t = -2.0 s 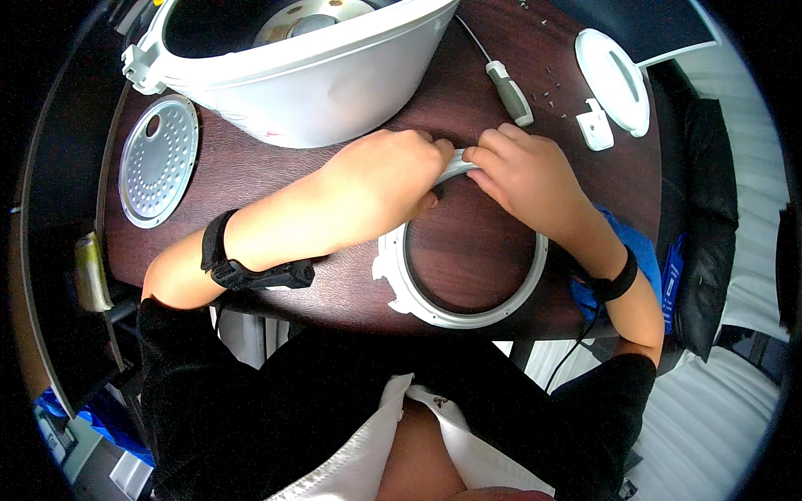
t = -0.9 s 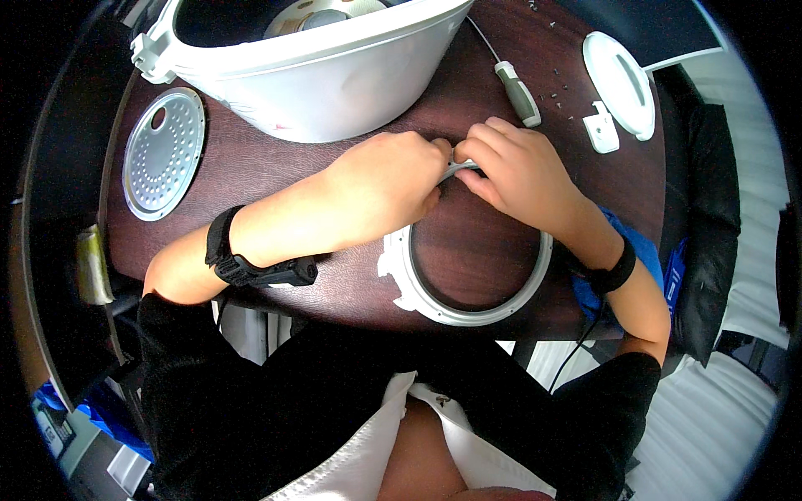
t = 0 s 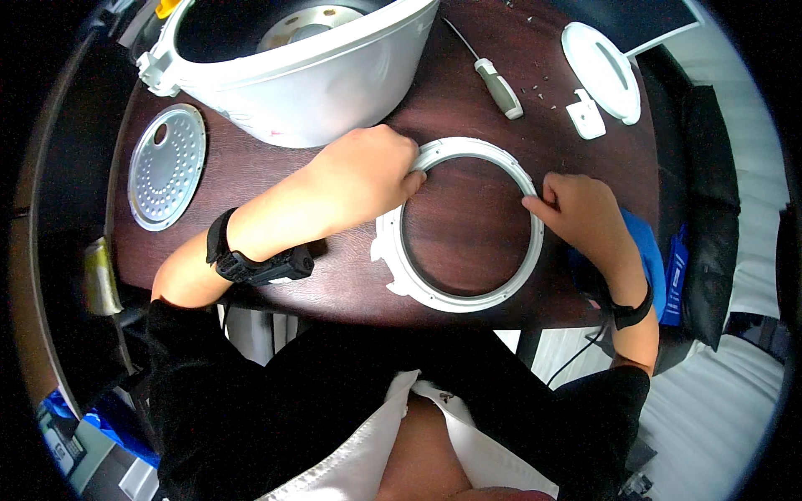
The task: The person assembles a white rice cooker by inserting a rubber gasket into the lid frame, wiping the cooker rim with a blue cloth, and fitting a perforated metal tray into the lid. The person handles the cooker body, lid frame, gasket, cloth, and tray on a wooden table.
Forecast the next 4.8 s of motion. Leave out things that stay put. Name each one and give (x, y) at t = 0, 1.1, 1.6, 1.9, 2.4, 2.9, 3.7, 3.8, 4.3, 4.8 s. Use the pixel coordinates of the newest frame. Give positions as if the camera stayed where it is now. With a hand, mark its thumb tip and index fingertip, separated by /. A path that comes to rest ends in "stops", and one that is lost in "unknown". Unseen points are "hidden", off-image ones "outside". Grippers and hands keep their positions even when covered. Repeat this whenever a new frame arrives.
white plastic lid frame ring: (461, 224) (487, 230) stops
round perforated metal tray: (167, 167) (167, 167) (154, 187) (148, 223) (387, 301) (471, 241) (464, 224) stops
left hand: (425, 181)/(397, 172) (205, 181)/(165, 123) (186, 185)/(142, 139) (185, 256)/(128, 172) (340, 403)/(424, 313) (429, 323)/(529, 272) (402, 293)/(476, 240) (401, 292)/(475, 243) (409, 274)/(469, 252) (403, 289)/(462, 242)
right hand: (532, 201)/(555, 203) (535, 193)/(554, 211) (544, 195)/(563, 215) (558, 211)/(573, 223) (562, 225)/(575, 233) (528, 233)/(537, 248) (531, 223)/(547, 237) (530, 225)/(546, 238) (533, 234)/(552, 246) (531, 234)/(551, 249)

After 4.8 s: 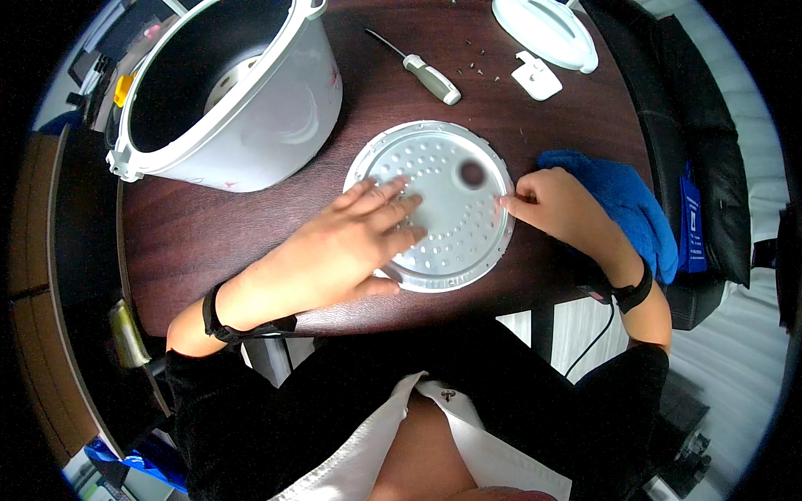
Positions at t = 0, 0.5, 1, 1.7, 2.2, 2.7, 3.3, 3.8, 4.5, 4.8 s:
round perforated metal tray: (429, 205) (432, 207) (447, 194) (521, 179) (563, 177) (565, 179) (459, 198) (443, 213) (452, 199) (457, 190)
left hand: (382, 285)/(424, 228) (367, 267)/(408, 182) (360, 255)/(397, 189) (365, 228)/(402, 191) (372, 234)/(387, 220) (374, 227)/(388, 192) (385, 194)/(380, 152) (375, 201)/(385, 156) (380, 183)/(405, 141) (382, 175)/(410, 134)
right hand: (502, 205)/(529, 215) (501, 203)/(530, 212) (516, 172)/(521, 197) (618, 167)/(601, 158) (643, 199)/(636, 183) (629, 235)/(622, 219) (504, 272)/(500, 301) (473, 295)/(473, 314) (486, 270)/(498, 295) (501, 257)/(506, 284)

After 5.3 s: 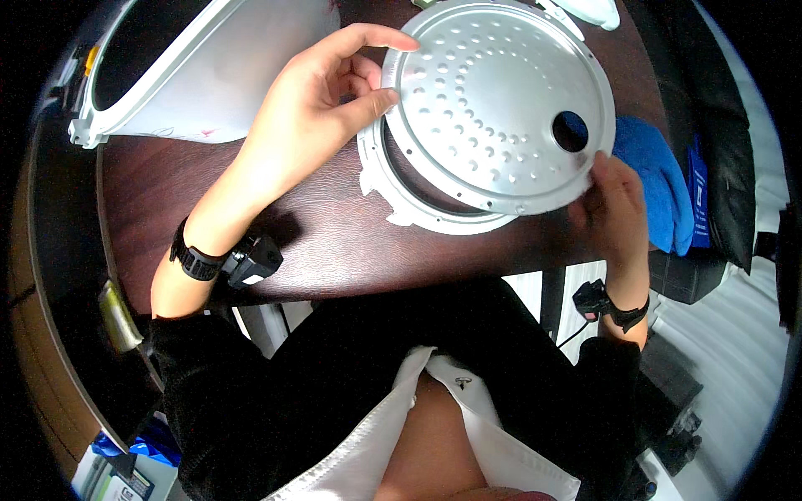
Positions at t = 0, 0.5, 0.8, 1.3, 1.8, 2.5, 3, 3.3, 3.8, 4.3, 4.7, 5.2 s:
round perforated metal tray: (497, 105) (477, 127) (466, 131) (459, 135) (454, 140) (451, 140) (456, 139) (455, 139) (455, 139) (451, 139) (460, 140) (512, 109)
left hand: (389, 98)/(413, 51) (383, 97)/(408, 56) (377, 91)/(404, 61) (373, 83)/(423, 50) (378, 111)/(430, 77) (386, 180)/(424, 123) (370, 187)/(389, 167) (373, 182)/(389, 167) (376, 180)/(394, 164) (375, 181)/(372, 168) (385, 176)/(391, 159) (405, 85)/(393, 25)
right hand: (584, 156)/(565, 161) (563, 163)/(552, 184) (546, 173)/(554, 216) (528, 192)/(540, 236) (526, 196)/(540, 240) (523, 198)/(539, 239) (521, 195)/(534, 234) (526, 186)/(540, 222) (538, 172)/(551, 203) (533, 177)/(545, 201) (545, 165)/(549, 189) (591, 168)/(579, 189)

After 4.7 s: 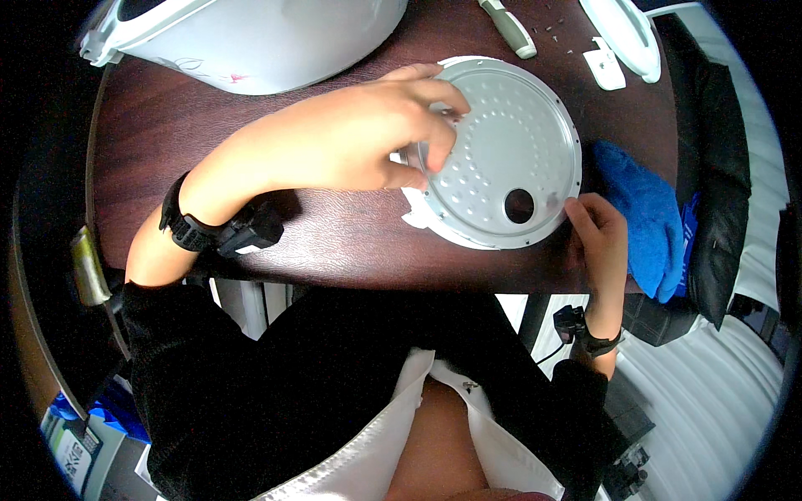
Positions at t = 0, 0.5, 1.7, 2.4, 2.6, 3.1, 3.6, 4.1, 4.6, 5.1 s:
round perforated metal tray: (495, 153) (563, 141) (528, 122) (506, 143) (509, 153) (505, 148) (498, 149) (499, 148) (494, 150) (495, 154)
left hand: (415, 172)/(428, 157) (480, 90)/(481, 23) (459, 62)/(476, 72) (444, 85)/(457, 64) (439, 90)/(456, 58) (432, 95)/(470, 62) (425, 105)/(471, 77) (426, 119)/(472, 96) (414, 120)/(467, 94) (441, 154)/(492, 106)
right hand: (566, 196)/(562, 218) (609, 212)/(593, 228) (599, 175)/(569, 182) (571, 188)/(558, 201) (572, 196)/(559, 212) (568, 195)/(560, 220) (563, 195)/(559, 214) (559, 193)/(557, 205) (555, 191)/(561, 215) (546, 194)/(561, 238)

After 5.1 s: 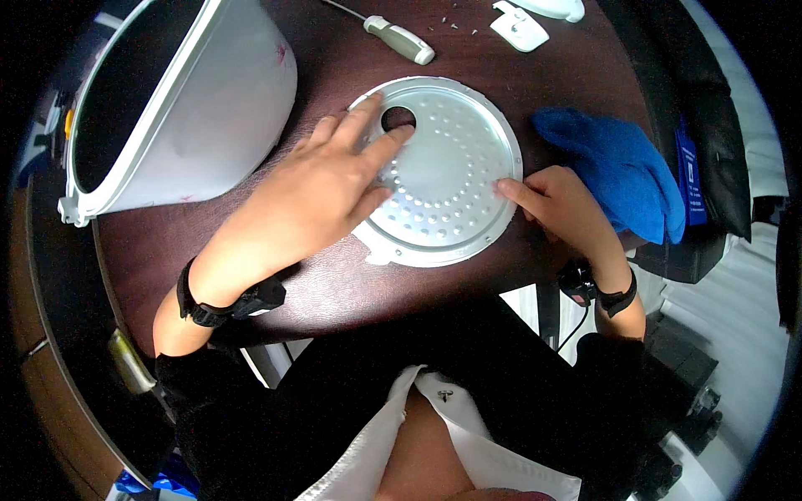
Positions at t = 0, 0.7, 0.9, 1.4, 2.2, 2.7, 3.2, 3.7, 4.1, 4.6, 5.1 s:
white plastic lid frame ring: (430, 172) (423, 181) (420, 182) (412, 188) (406, 185) (446, 169) (448, 169) (458, 183) (468, 198) (465, 203) (467, 192)
round perforated metal tray: (431, 170) (434, 180) (429, 180) (420, 191) (412, 188) (452, 207) (446, 231) (447, 270) (454, 280) (454, 267) (457, 256)
left hand: (380, 191)/(406, 132) (395, 203)/(414, 108) (404, 131)/(396, 82) (404, 109)/(392, 81) (425, 103)/(424, 81) (431, 152)/(407, 72) (393, 211)/(388, 100) (413, 296)/(410, 114) (414, 308)/(419, 123) (408, 273)/(426, 141) (413, 253)/(428, 130)
right hand: (496, 186)/(533, 220) (496, 144)/(524, 186) (492, 147)/(523, 179) (482, 155)/(498, 146) (476, 147)/(479, 123) (521, 170)/(519, 112) (529, 199)/(556, 173) (526, 255)/(552, 249) (521, 271)/(552, 277) (528, 248)/(550, 244) (527, 235)/(560, 229)

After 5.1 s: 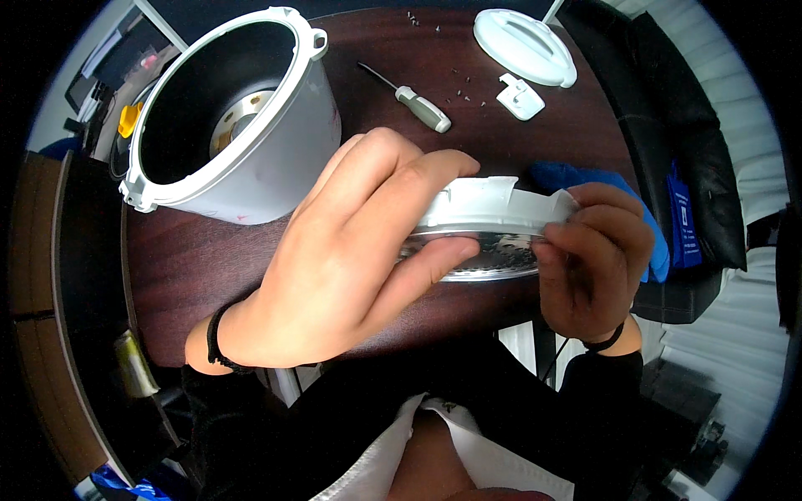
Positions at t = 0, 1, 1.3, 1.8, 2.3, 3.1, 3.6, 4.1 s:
white plastic lid frame ring: (479, 215) (467, 218) (456, 227) (451, 228) (467, 226) (452, 228) stops
round perforated metal tray: (474, 250) (461, 229) (454, 234) (449, 231) (465, 223) (456, 228) stops
left hand: (445, 249)/(458, 168) (470, 167)/(445, 147) (460, 153)/(446, 151) (443, 158)/(431, 143) (426, 257)/(465, 188) (412, 281)/(458, 241) (417, 284)/(451, 243) (421, 286)/(453, 247)
right hand: (521, 244)/(539, 228) (514, 178)/(528, 134) (502, 161)/(510, 132) (480, 148)/(486, 139) (487, 153)/(497, 153) (491, 306)/(486, 284) (502, 297)/(495, 280) (511, 290)/(504, 279)

